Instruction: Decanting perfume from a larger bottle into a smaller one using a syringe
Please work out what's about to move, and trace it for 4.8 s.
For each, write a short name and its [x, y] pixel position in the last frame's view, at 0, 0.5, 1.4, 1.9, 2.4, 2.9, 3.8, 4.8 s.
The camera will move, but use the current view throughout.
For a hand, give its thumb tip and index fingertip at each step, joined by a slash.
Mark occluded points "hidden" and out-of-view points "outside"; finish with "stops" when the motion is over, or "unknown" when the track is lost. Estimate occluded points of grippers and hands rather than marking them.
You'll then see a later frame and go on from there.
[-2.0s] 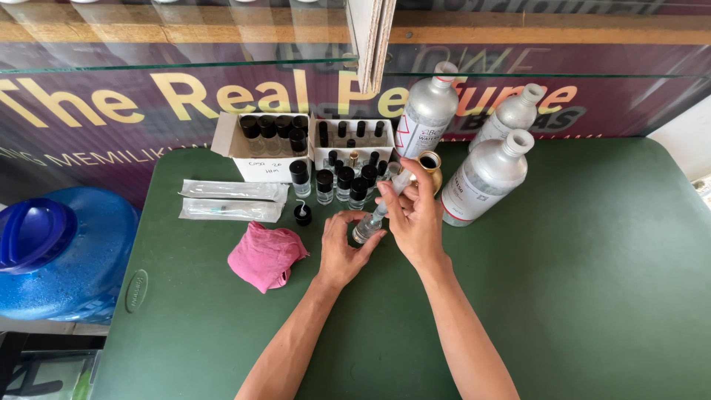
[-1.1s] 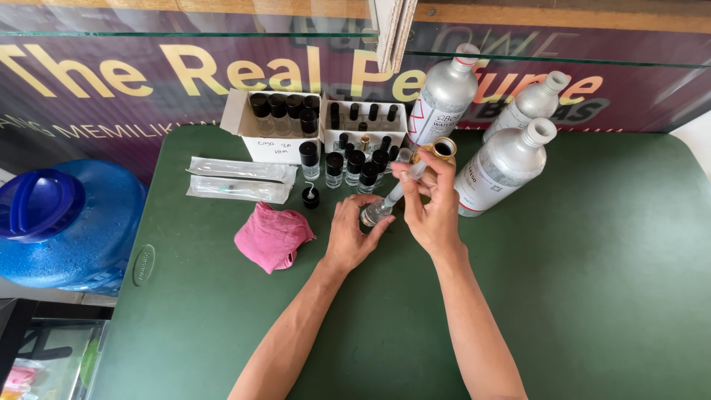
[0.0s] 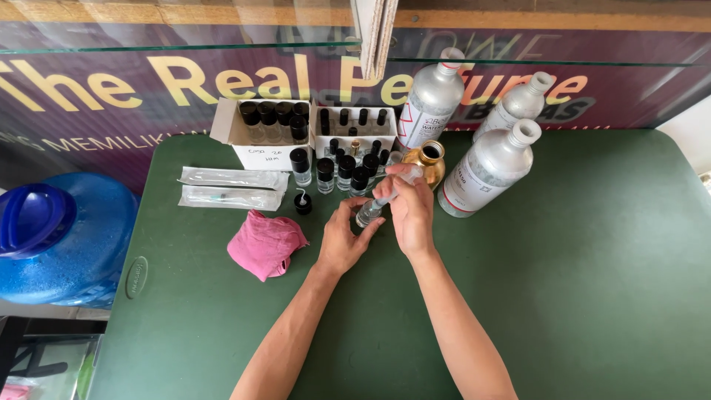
clear plastic syringe: [394, 189] [410, 197] [398, 193] [409, 193] [404, 195] [405, 195] [368, 202] [432, 146]
right hand: [399, 177]/[390, 168] [448, 167]/[410, 191] [422, 169]/[398, 201] [439, 168]/[413, 193] [434, 169]/[412, 196] [434, 171]/[413, 197] [370, 186]/[355, 186] [444, 121]/[424, 144]

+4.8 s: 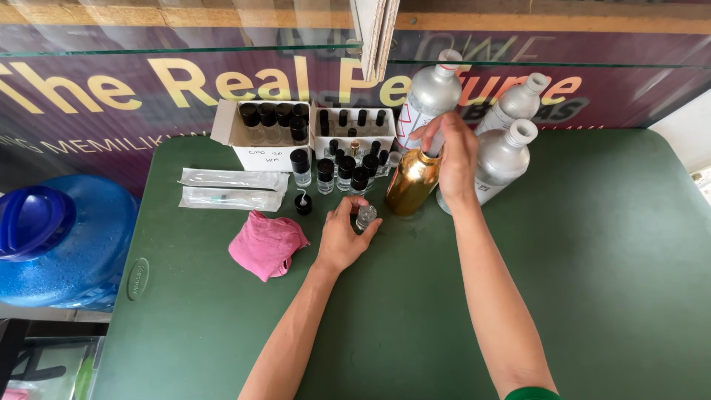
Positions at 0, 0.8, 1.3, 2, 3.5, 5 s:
clear plastic syringe: [437, 141] [437, 157] [438, 152] [439, 145] [446, 146] [467, 136]
right hand: [449, 116]/[428, 139] [449, 135]/[432, 162] [451, 132]/[432, 159] [451, 135]/[430, 136] [457, 142]/[439, 133] [511, 110]/[481, 118]

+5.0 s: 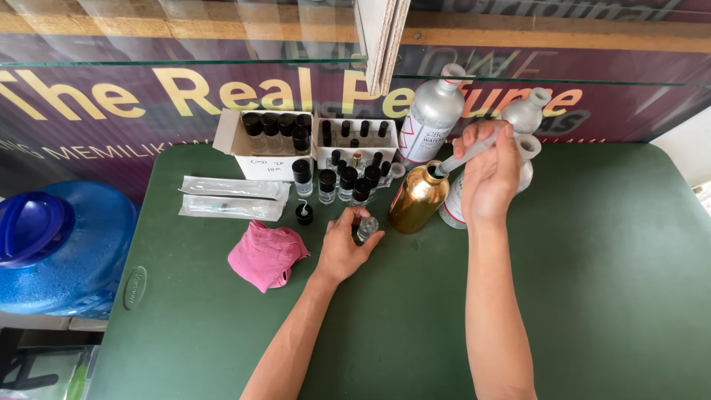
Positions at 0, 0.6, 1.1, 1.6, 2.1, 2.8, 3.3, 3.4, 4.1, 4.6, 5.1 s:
clear plastic syringe: [468, 153] [444, 170] [449, 169] [448, 165] [449, 157] [465, 164] [457, 163] [456, 163] [446, 162] [450, 157] [451, 158]
right hand: [511, 129]/[482, 136] [464, 157]/[438, 167] [468, 155]/[440, 165] [463, 160]/[439, 151] [457, 152]/[437, 143] [502, 138]/[473, 151] [460, 154]/[435, 165] [457, 154]/[435, 161] [448, 161]/[452, 135] [450, 156]/[447, 134] [454, 158]/[448, 138]

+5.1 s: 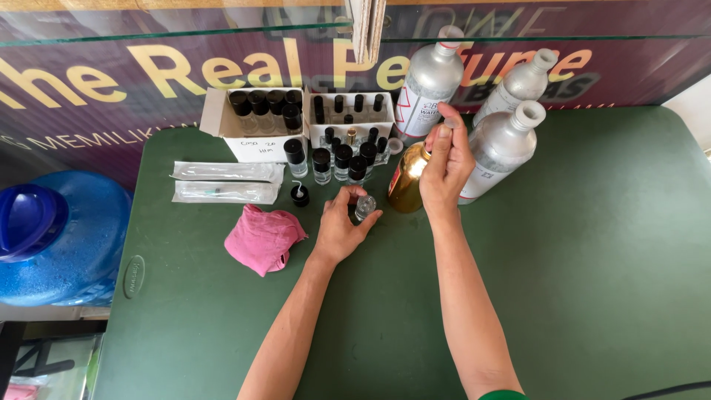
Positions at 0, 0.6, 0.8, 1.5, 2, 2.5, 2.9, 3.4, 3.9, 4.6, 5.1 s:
clear plastic syringe: [444, 130] [442, 132] [444, 129] [438, 134] [511, 119] [393, 176] [376, 179] [381, 182] [383, 178] [382, 183] [375, 185]
right hand: [447, 130]/[441, 109] [444, 131]/[439, 110] [445, 129]/[441, 108] [435, 134]/[438, 107] [558, 110]/[571, 62] [409, 165]/[403, 138] [385, 172]/[387, 143] [378, 177]/[395, 149] [378, 177]/[393, 144] [381, 181]/[392, 156] [366, 190]/[386, 149]

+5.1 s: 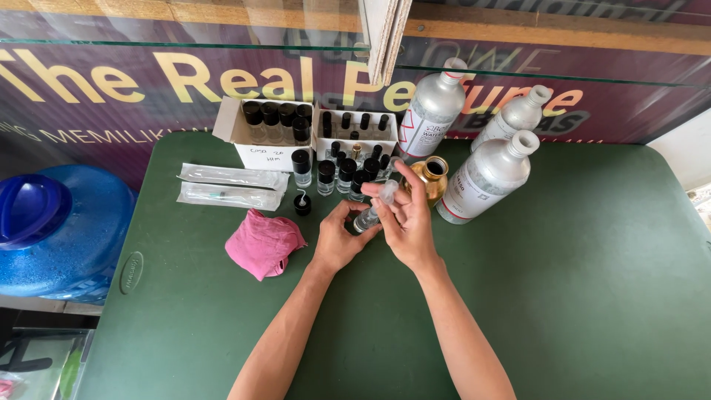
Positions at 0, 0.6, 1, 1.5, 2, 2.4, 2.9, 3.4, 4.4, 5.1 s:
clear plastic syringe: [383, 200] [415, 202] [455, 188] [432, 183] [402, 184] [418, 185] [414, 208] [412, 208] [447, 204] [415, 212]
right hand: [374, 203]/[396, 166] [451, 193]/[408, 215] [511, 204]/[446, 205] [487, 185]/[434, 209] [430, 170]/[401, 204] [450, 162]/[422, 203] [448, 179]/[425, 223] [445, 182]/[420, 223] [506, 209]/[449, 221] [449, 186]/[428, 226]

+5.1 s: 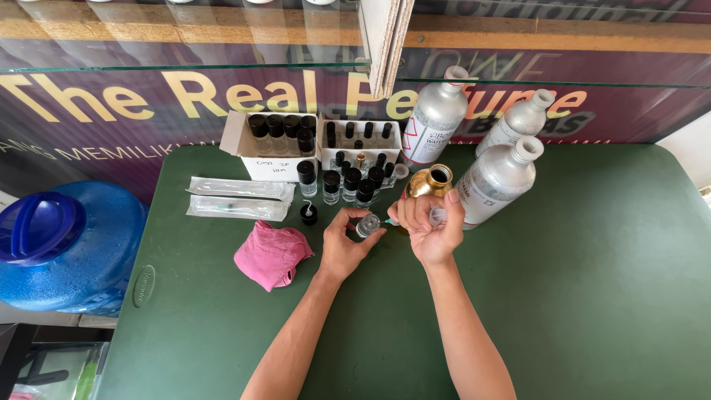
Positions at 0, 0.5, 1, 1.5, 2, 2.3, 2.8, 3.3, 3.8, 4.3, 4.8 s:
clear plastic syringe: [420, 218] [417, 216] [458, 195] [408, 189] [418, 187] [416, 190] [419, 191] [420, 191] [417, 203] [415, 185] [421, 186]
right hand: [454, 191]/[433, 232] [446, 191]/[428, 229] [468, 190]/[446, 186] [397, 186]/[395, 178] [406, 181]/[405, 176] [398, 184]/[399, 179] [401, 183]/[402, 180] [405, 184]/[405, 176] [406, 200]/[406, 187] [401, 180]/[401, 172] [409, 179]/[410, 172]

